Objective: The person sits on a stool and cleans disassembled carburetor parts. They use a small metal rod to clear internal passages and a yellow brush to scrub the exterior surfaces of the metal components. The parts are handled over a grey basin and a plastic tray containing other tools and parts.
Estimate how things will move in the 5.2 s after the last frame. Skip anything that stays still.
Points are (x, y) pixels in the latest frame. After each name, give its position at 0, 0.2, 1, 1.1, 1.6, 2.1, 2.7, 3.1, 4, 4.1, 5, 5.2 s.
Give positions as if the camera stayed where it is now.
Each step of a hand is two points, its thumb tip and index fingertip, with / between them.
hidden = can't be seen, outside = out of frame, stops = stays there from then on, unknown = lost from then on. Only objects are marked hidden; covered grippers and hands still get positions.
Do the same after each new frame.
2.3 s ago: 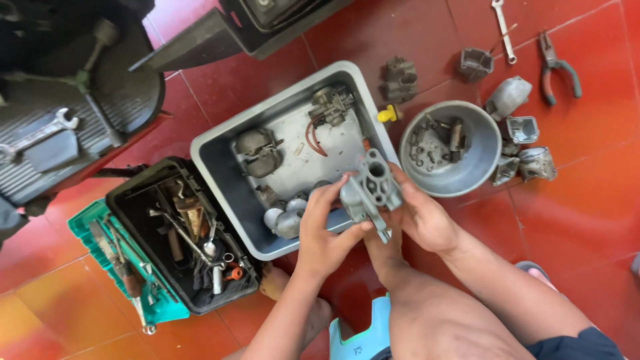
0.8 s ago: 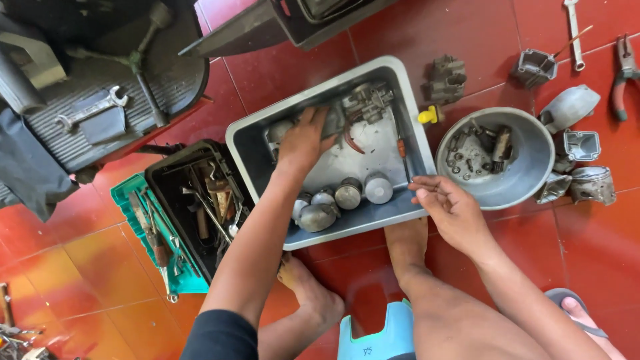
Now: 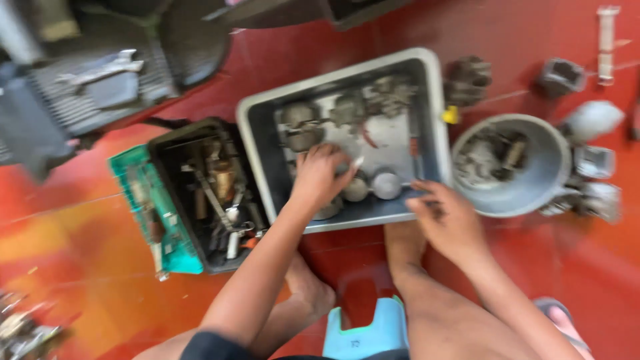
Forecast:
grey carburetor body with round bores: (467, 80) (467, 80) (467, 80) (467, 80) (467, 80) (467, 80) (467, 80) (467, 80) (478, 83) (500, 89) (371, 209) (366, 209)
stubby black-handled screwdriver: hidden hidden hidden hidden (437, 232) (316, 211) (309, 189) (317, 202) (332, 199) (333, 197) (356, 181) (355, 183)
small metal cylindrical part: (357, 163) (405, 206) (529, 155) hidden hidden hidden hidden hidden hidden hidden hidden hidden
left hand: (355, 173)/(347, 166) (392, 211)/(397, 206) (465, 228)/(461, 213) (461, 234)/(459, 220) (450, 248)/(445, 207) (326, 200)/(329, 216) (316, 178)/(322, 185) (324, 189)/(325, 197) (338, 188)/(334, 196) (338, 187)/(335, 195) (354, 195)/(378, 197) (338, 190)/(378, 197)
right hand: (414, 202)/(415, 186) (397, 210)/(394, 201) (509, 177)/(516, 167) (497, 158)/(514, 138) (460, 235)/(444, 233) (466, 174)/(481, 162) (478, 180)/(486, 173) (587, 158)/(587, 147) (486, 94)/(498, 73) (507, 104)/(526, 80) (463, 137)/(470, 123) (448, 123)/(447, 103)

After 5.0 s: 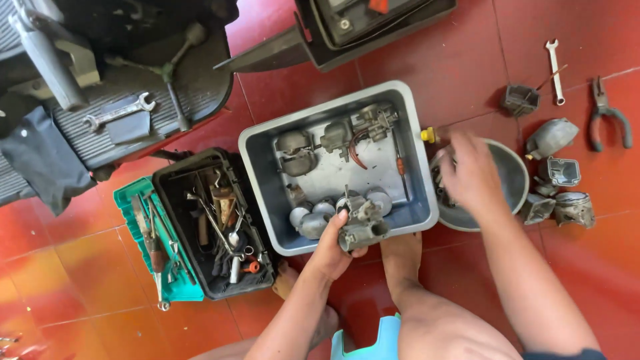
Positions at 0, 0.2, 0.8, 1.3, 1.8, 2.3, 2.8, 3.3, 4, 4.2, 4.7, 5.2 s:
grey carburetor body with round bores: (362, 224) (357, 225) (275, 302) outside outside outside outside outside outside outside outside outside
yellow paintbrush: (429, 135) (424, 130) (538, 232) outside outside outside outside outside outside outside outside outside
stubby black-handled screwdriver: (347, 198) (345, 200) (233, 288) (223, 346) outside outside outside outside outside (201, 354) (213, 349) outside
left hand: (346, 211)/(368, 212) (330, 207)/(367, 211) (294, 346)/(267, 267) outside/(240, 277) outside outside/(218, 358) outside/(239, 332) outside/(235, 333) outside/(238, 329) outside/(238, 323) outside/(252, 317) outside/(267, 325)
right hand: (440, 154)/(445, 142) (427, 143)/(425, 126) (463, 231)/(447, 200) outside outside outside outside outside outside outside outside outside

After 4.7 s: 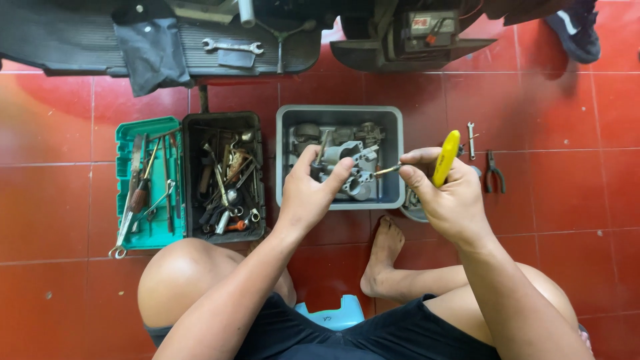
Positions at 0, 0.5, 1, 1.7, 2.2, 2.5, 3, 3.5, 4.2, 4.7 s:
grey carburetor body with round bores: (350, 167) (365, 177) (362, 171) (364, 182) (369, 151) (347, 144) (338, 139) (340, 141) (337, 142) (328, 133)
yellow paintbrush: (444, 163) (471, 164) (501, 160) (442, 189) (492, 154) (435, 156) (401, 165) (414, 142) (404, 145) (477, 117)
stubby black-handled screwdriver: (318, 165) (334, 166) (334, 165) (340, 173) (342, 150) (319, 152) hidden hidden hidden hidden
thin brass jet tube: (388, 170) (435, 177) (450, 155) hidden hidden hidden hidden hidden hidden hidden
left hand: (354, 160)/(338, 159) (353, 168)/(356, 155) (353, 164)/(350, 162) (355, 173)/(353, 168) (365, 153)/(352, 151) (347, 152)/(327, 133) (357, 168)/(321, 130) (357, 165)/(328, 132) (355, 168)/(325, 134) (323, 141)/(312, 121)
right hand: (403, 163)/(403, 152) (456, 153)/(433, 169) (466, 163)/(467, 156) (432, 184)/(429, 188) (455, 148)/(453, 123) (418, 137)/(413, 128) (369, 151)/(364, 141) (386, 130)/(379, 140) (376, 132)/(366, 142) (466, 104)/(452, 92)

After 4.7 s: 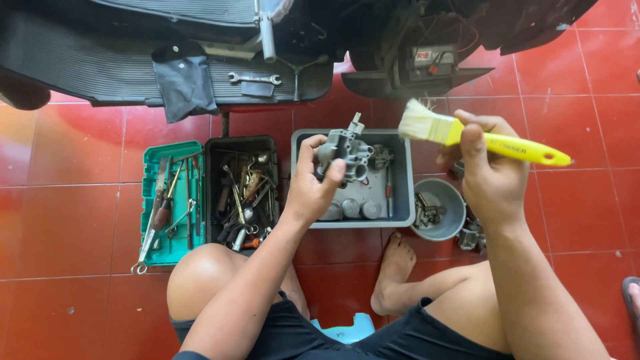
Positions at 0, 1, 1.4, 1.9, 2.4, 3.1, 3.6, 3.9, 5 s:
grey carburetor body with round bores: (345, 155) (333, 147) (337, 160) (346, 157) (360, 176) (348, 182) (368, 185) (343, 158) (348, 170)
yellow paintbrush: (482, 140) (371, 204) (441, 134) (503, 151) (445, 162) (443, 180) (496, 153) (432, 182) (401, 201)
stubby black-handled screwdriver: hidden (302, 146) (301, 150) (317, 170) hidden hidden hidden hidden hidden
left hand: (341, 162)/(330, 144) (316, 138)/(325, 143) (321, 151)/(330, 152) (340, 163)/(332, 142) (369, 195)/(351, 151) (340, 195)/(342, 185) (355, 192)/(359, 184) (346, 165)/(328, 140) (354, 177)/(336, 161)
right hand: (471, 128)/(459, 118) (353, 199)/(350, 178) (417, 128)/(421, 110) (487, 142)/(472, 127) (404, 169)/(412, 151) (421, 185)/(407, 169) (488, 150)/(479, 126) (404, 193)/(397, 178) (377, 198)/(379, 196)

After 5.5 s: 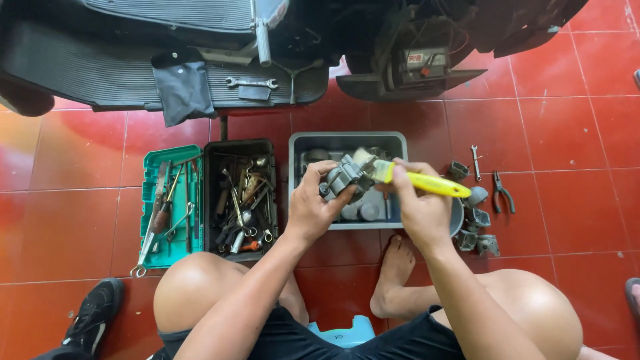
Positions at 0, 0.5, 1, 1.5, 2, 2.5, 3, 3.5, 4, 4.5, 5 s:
grey carburetor body with round bores: (348, 177) (342, 172) (346, 180) (337, 174) (333, 172) (332, 163) (330, 164) (340, 170) (351, 188) (335, 181) (348, 186)
yellow paintbrush: (412, 178) (428, 173) (434, 166) (395, 192) (397, 197) (399, 187) (387, 190) (399, 200) (439, 175) (401, 209) (453, 172)
stubby black-handled screwdriver: hidden hidden hidden hidden (305, 170) (298, 165) (297, 166) hidden hidden hidden (320, 183)
left hand: (355, 189)/(333, 171) (350, 181)/(328, 164) (351, 192)/(334, 172) (344, 182)/(323, 168) (317, 164)/(321, 159) (317, 158)/(313, 152) (321, 162)/(310, 151) (350, 179)/(330, 160) (361, 196)/(344, 173) (343, 187)/(323, 171) (349, 191)/(336, 171)
right hand: (392, 170)/(391, 167) (419, 161)/(417, 160) (432, 155)/(426, 154) (378, 190)/(375, 185) (381, 189)/(384, 186) (386, 180)/(389, 174) (371, 185)/(375, 183) (382, 187)/(385, 184) (422, 165)/(417, 170) (374, 196)/(374, 187) (444, 157)/(437, 155)

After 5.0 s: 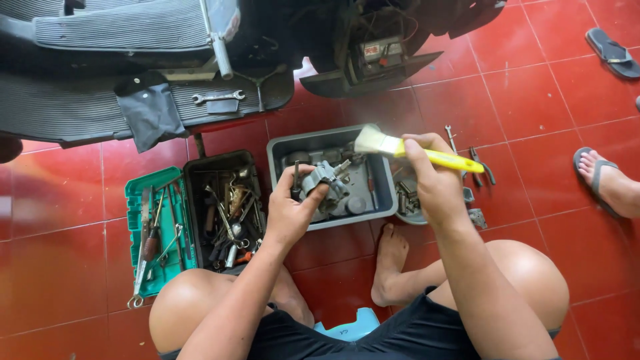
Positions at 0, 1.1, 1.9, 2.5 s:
grey carburetor body with round bores: (324, 182) (325, 184) (316, 180) (309, 196)
yellow paintbrush: (418, 153) (396, 177) (426, 160) (382, 189)
stubby black-handled screwdriver: (296, 183) (295, 192) (284, 171) (285, 162)
left hand: (325, 186)/(310, 169) (331, 195)/(315, 175) (301, 169)/(305, 165) (287, 163)/(301, 164)
right hand: (408, 140)/(401, 139) (382, 171)/(385, 156) (404, 158)/(402, 134) (360, 190)/(349, 175)

